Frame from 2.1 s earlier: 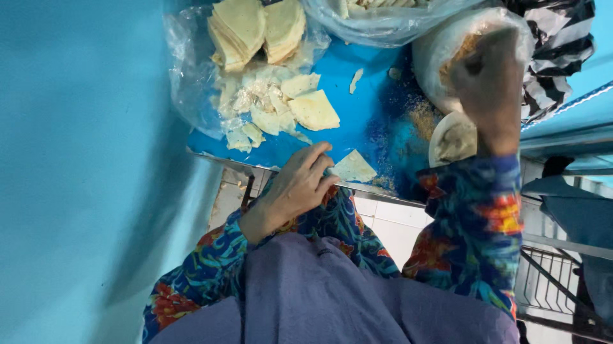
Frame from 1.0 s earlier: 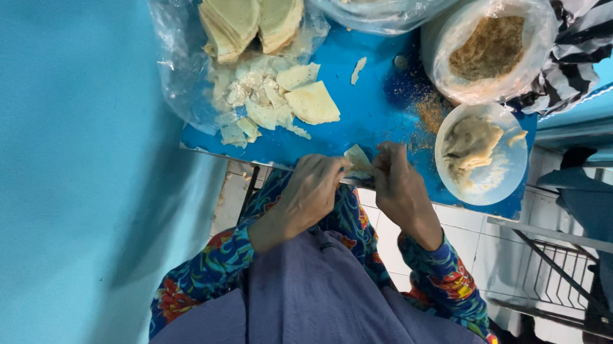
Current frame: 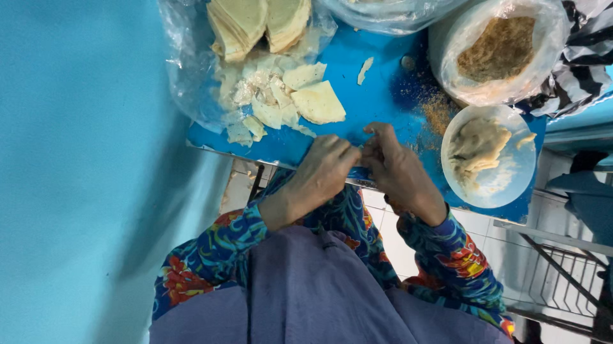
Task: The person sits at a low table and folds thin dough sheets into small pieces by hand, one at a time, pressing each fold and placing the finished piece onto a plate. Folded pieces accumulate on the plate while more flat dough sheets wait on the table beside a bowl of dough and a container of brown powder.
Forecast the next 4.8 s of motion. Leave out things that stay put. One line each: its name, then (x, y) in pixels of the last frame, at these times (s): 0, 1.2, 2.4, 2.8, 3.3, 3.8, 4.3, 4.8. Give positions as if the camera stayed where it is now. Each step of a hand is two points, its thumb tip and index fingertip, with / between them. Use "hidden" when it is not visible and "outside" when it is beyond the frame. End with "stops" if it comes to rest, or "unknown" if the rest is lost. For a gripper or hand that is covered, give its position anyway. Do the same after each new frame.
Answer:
thin triangular dough wrapper: (362, 155) (358, 152) (382, 35) stops
thin triangular dough wrapper: hidden hidden (314, 96) (356, 85) (366, 158) stops
left hand: (351, 162)/(355, 160) (342, 162)/(346, 156) (308, 123)/(313, 102) (311, 132)/(325, 109) (349, 177)/(353, 160) (341, 168)/(341, 166) (346, 172)/(345, 161) (350, 172)/(348, 158)
right hand: (366, 159)/(369, 131) (370, 169)/(367, 148) (322, 111)/(325, 73) (376, 79)/(387, 43) (407, 166)/(402, 141) (454, 205)/(457, 181) (458, 204)/(461, 184) (464, 203)/(467, 185)

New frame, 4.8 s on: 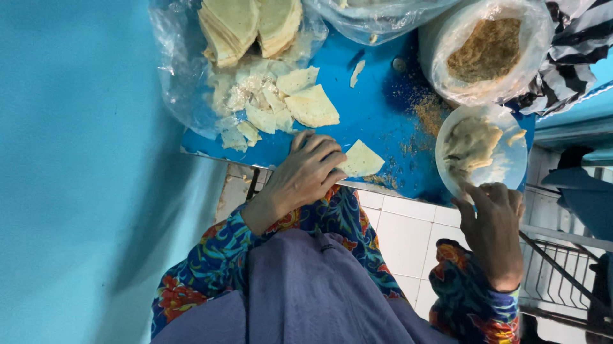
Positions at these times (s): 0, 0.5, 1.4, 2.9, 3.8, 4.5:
perforated dough wrapper: hidden hidden (344, 148) (310, 136) stops
left hand: (345, 174)/(343, 160) (346, 173)/(345, 159) (345, 152)/(346, 142) (342, 185)/(340, 173) (336, 188)/(337, 174) (340, 185)/(341, 172)
right hand: (459, 201)/(461, 183) (453, 197)/(467, 196) (378, 152)/(390, 135) (373, 167)/(363, 137) (456, 208)/(452, 190) (416, 189)/(405, 176)

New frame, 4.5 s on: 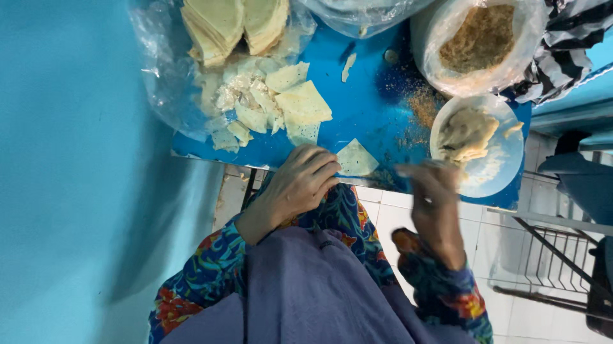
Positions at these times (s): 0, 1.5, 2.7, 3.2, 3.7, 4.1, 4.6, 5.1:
left hand: (337, 181)/(338, 168) (333, 179)/(333, 166) (337, 166)/(328, 155) (337, 164)/(330, 160) (344, 177)/(346, 165) (335, 174)/(348, 164) (343, 157)/(345, 155) (339, 167)/(346, 159)
right hand: (414, 183)/(402, 170) (391, 176)/(372, 167) (370, 152)/(375, 139) (377, 166)/(378, 158) (379, 165)/(384, 145) (365, 164)/(369, 148) (356, 162)/(358, 140) (364, 169)/(364, 141)

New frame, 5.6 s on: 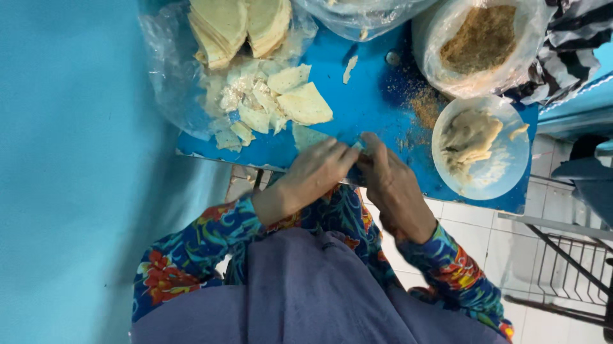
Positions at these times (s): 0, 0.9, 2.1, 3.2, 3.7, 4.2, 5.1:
thin triangular dough wrapper: (358, 150) (361, 120) hidden hidden hidden hidden hidden
small stack of dough wrappers: (306, 104) (306, 104) (418, 110) (411, 91) (373, 118) (329, 118) (323, 102)
left hand: (344, 162)/(353, 149) (305, 106)/(301, 82) (311, 101)/(310, 95) (305, 98)/(306, 87) (296, 99)/(307, 90) (294, 80)/(296, 78) (358, 132)/(360, 119)
right hand: (368, 164)/(365, 138) (375, 112)/(372, 77) (419, 130)/(418, 101) (418, 108)/(415, 72) (387, 118)/(384, 87) (337, 114)/(336, 71) (384, 143)/(402, 107)

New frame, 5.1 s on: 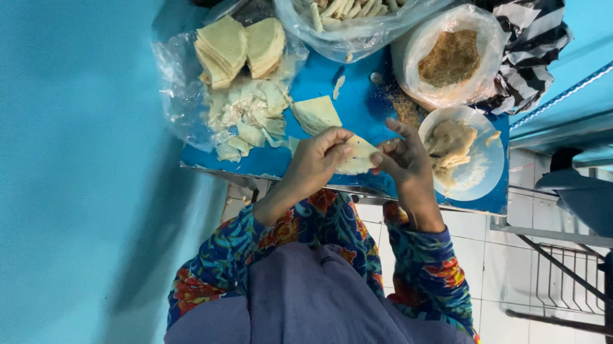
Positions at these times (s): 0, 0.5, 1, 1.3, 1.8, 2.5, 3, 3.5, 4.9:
thin triangular dough wrapper: (357, 156) (355, 170) (355, 170) (355, 170) (355, 170) (355, 170) (355, 170) (355, 170) (362, 168)
left hand: (350, 146)/(351, 134) (345, 200)/(347, 182) (333, 192)/(339, 184) (337, 195)/(342, 186) (341, 193)/(345, 187) (338, 192)/(343, 186) (342, 187)/(343, 179) (347, 186)/(338, 177) (343, 193)/(355, 179)
right hand: (375, 156)/(389, 123) (418, 194)/(421, 169) (445, 209)/(433, 185) (447, 208)/(443, 192) (370, 179)/(351, 151) (443, 122)/(430, 107) (432, 55)/(441, 28) (362, 173)/(362, 164) (386, 175)/(384, 157)

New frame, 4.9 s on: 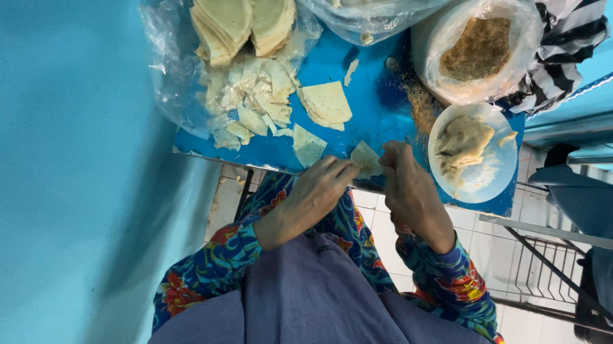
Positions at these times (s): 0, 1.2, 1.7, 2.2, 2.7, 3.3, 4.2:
thin triangular dough wrapper: (366, 161) (362, 155) (360, 150) (361, 150) (361, 149) (357, 142) hidden
left hand: (342, 181)/(355, 168) (345, 174)/(354, 161) (349, 153)/(343, 152) (343, 157)/(346, 151) (339, 166)/(348, 150) (293, 132)/(300, 115) (307, 135)/(324, 110)
right hand: (389, 167)/(389, 149) (370, 167)/(370, 143) (362, 156)/(361, 124) (369, 155)/(365, 135) (371, 167)/(365, 136) (357, 142)/(362, 103) (340, 97)/(342, 62)

